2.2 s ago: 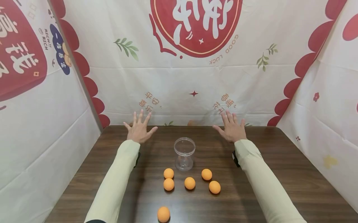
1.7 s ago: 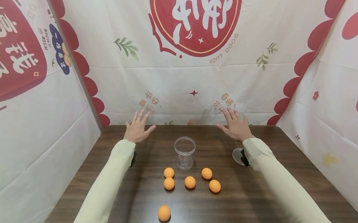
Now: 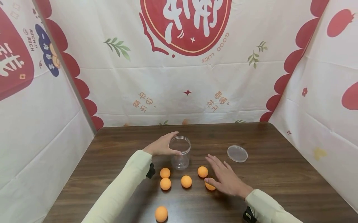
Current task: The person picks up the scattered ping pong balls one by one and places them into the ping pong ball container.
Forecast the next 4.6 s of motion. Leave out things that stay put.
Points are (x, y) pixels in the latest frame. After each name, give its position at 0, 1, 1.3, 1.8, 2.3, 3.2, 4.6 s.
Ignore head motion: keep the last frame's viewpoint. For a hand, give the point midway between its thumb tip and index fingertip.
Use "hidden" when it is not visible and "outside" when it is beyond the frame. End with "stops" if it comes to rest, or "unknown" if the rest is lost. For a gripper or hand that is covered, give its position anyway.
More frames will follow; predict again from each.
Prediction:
orange ping pong ball: (210, 185) (210, 185) (210, 190) (212, 196) (211, 185) (203, 155) (178, 143)
right hand: (211, 168) (212, 191) (212, 193) (213, 200) (213, 188) (205, 158) (182, 144)

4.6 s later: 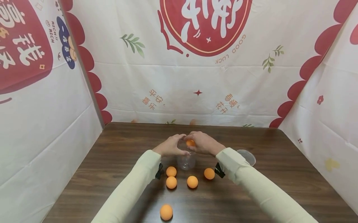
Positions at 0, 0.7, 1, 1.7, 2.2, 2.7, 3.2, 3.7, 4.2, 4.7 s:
orange ping pong ball: (191, 143) (190, 144) (181, 155) stops
right hand: (191, 145) (190, 146) (190, 146) (190, 145) (200, 141) (210, 152) (211, 165) (208, 174) (209, 180) (210, 182)

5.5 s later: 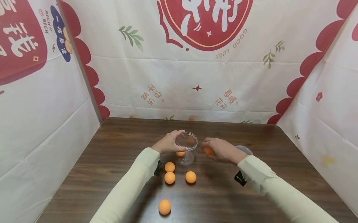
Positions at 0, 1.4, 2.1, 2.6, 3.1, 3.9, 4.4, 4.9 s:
orange ping pong ball: (209, 151) (187, 138) (187, 138) (187, 139) (188, 156) stops
right hand: (210, 153) (189, 141) (188, 143) (187, 142) (187, 142) (193, 139) (202, 151) (200, 168)

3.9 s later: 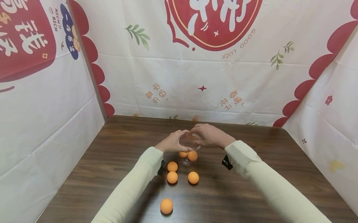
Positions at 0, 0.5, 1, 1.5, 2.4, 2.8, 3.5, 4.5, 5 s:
orange ping pong ball: (194, 178) (194, 178) (194, 178) (194, 178) (195, 183) (199, 179) (211, 141) (193, 139) (193, 139)
right hand: (197, 140) (206, 152) (204, 169) (198, 179) (197, 187) (201, 183) (210, 143) (193, 142) (194, 142)

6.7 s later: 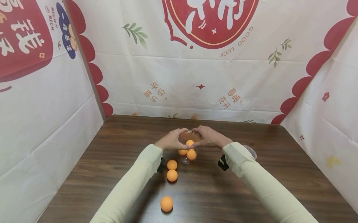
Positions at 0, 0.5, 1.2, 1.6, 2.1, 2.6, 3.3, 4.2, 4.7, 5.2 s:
orange ping pong ball: (172, 165) (172, 165) (172, 165) (172, 165) (174, 165) (177, 165) (175, 156) (184, 129) (188, 133) (189, 136)
left hand: (195, 138) (195, 138) (192, 137) (185, 143) (187, 160) (186, 167) (184, 160) (194, 132) (199, 136) (200, 139)

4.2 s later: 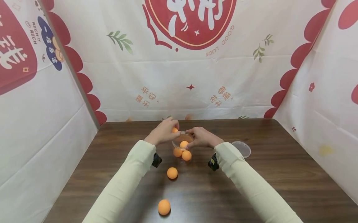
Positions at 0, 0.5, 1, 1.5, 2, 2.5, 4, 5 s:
orange ping pong ball: (175, 130) (180, 134) (181, 137) (180, 153) stops
orange ping pong ball: (172, 173) (172, 173) (172, 173) (172, 173) (172, 173) (172, 173) (170, 179) (165, 151)
left hand: (184, 133) (190, 136) (191, 138) (191, 138) (191, 138) (183, 140) (180, 182) (179, 155)

